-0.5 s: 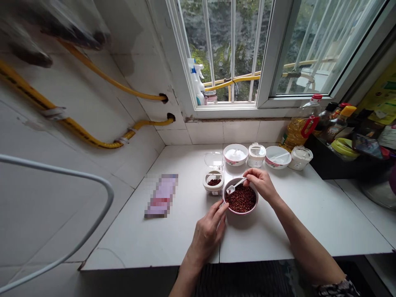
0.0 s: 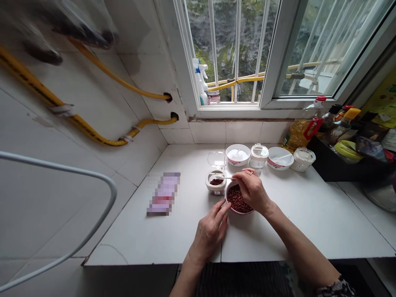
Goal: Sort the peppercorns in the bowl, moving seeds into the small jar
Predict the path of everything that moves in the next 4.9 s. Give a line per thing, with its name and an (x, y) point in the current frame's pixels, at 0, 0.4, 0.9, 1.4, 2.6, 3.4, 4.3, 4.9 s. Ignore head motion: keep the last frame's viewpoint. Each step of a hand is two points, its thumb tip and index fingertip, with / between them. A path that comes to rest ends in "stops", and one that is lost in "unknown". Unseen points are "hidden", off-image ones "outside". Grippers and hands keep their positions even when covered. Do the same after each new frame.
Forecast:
small white plastic spoon: (225, 178) (238, 194) (239, 192) (239, 192) (240, 190) (235, 175) (240, 189) (236, 193)
right hand: (238, 178)/(232, 181) (247, 183)/(242, 188) (248, 181)/(244, 186) (249, 181)/(245, 185) (250, 180)/(246, 182) (248, 173)/(243, 174) (249, 180)/(246, 184) (245, 183)/(241, 187)

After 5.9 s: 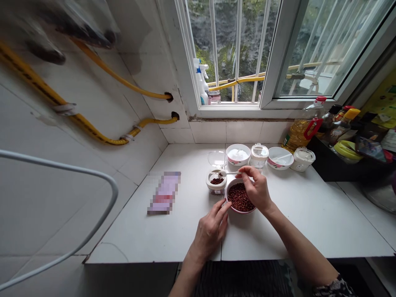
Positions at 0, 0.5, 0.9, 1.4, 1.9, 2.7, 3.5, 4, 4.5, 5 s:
small white plastic spoon: (230, 174) (241, 189) (238, 194) (239, 193) (238, 193) (229, 175) (239, 196) (240, 192) (234, 174) (239, 180)
right hand: (241, 172)/(238, 174) (250, 179)/(246, 183) (247, 183)/(244, 187) (247, 182)/(244, 187) (247, 182)/(243, 187) (240, 173)/(236, 174) (246, 184)/(243, 189) (250, 181)/(246, 182) (247, 171)/(244, 171) (252, 174)/(247, 176)

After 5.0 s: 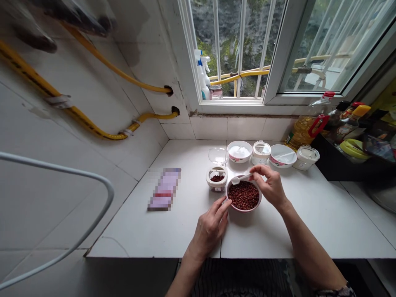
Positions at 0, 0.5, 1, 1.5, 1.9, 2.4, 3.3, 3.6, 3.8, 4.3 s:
small white plastic spoon: (241, 178) (244, 193) (243, 190) (226, 177) (246, 183) (243, 188) (240, 191) (241, 189) (240, 187) (226, 175)
right hand: (253, 173)/(249, 175) (253, 181)/(248, 186) (254, 179)/(250, 181) (238, 176)/(233, 179) (257, 174)/(252, 178) (252, 179)/(249, 182) (249, 181)/(246, 184) (251, 179)/(247, 181) (251, 178)/(248, 179) (238, 174)/(233, 177)

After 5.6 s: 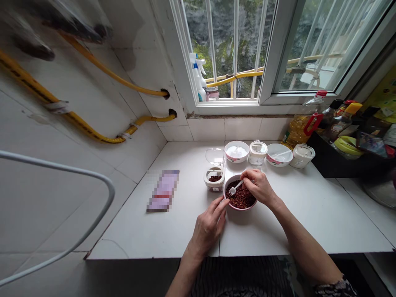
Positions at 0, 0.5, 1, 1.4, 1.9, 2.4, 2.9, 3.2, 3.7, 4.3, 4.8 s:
small white plastic spoon: (236, 187) (234, 189) (236, 186) (227, 171) (238, 186) (235, 188) (235, 192) (235, 192) (240, 189) (237, 193) (237, 183)
right hand: (245, 178)/(240, 183) (243, 181)/(240, 184) (246, 177)/(243, 178) (240, 169)/(236, 170) (246, 178)/(243, 182) (246, 179)/(242, 181) (244, 182)/(241, 186) (244, 183)/(241, 185) (248, 180)/(245, 182) (246, 182)/(243, 184) (248, 175)/(245, 175)

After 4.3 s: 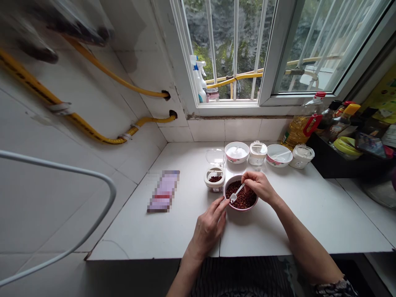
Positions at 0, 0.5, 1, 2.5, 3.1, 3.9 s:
small white plastic spoon: (237, 193) (237, 183) (226, 174) (228, 171) (244, 196) (238, 192)
right hand: (246, 183)/(243, 184) (248, 175)/(245, 176) (239, 173)/(234, 175) (240, 170)/(238, 170) (250, 184)/(246, 191) (245, 184)/(242, 191)

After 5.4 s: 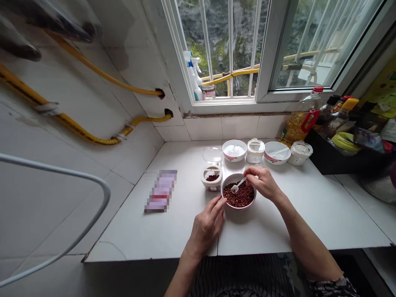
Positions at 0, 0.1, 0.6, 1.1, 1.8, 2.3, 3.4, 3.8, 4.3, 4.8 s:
small white plastic spoon: (238, 185) (239, 186) (237, 187) (237, 187) (235, 189) (232, 176) (233, 183) stops
right hand: (249, 176)/(244, 180) (248, 176)/(244, 181) (247, 178)/(242, 183) (246, 178)/(242, 180) (246, 179)/(242, 181) (243, 170)/(241, 171) (244, 175)/(240, 179) (245, 175)/(240, 178) (244, 176)/(240, 179) (245, 173)/(242, 175)

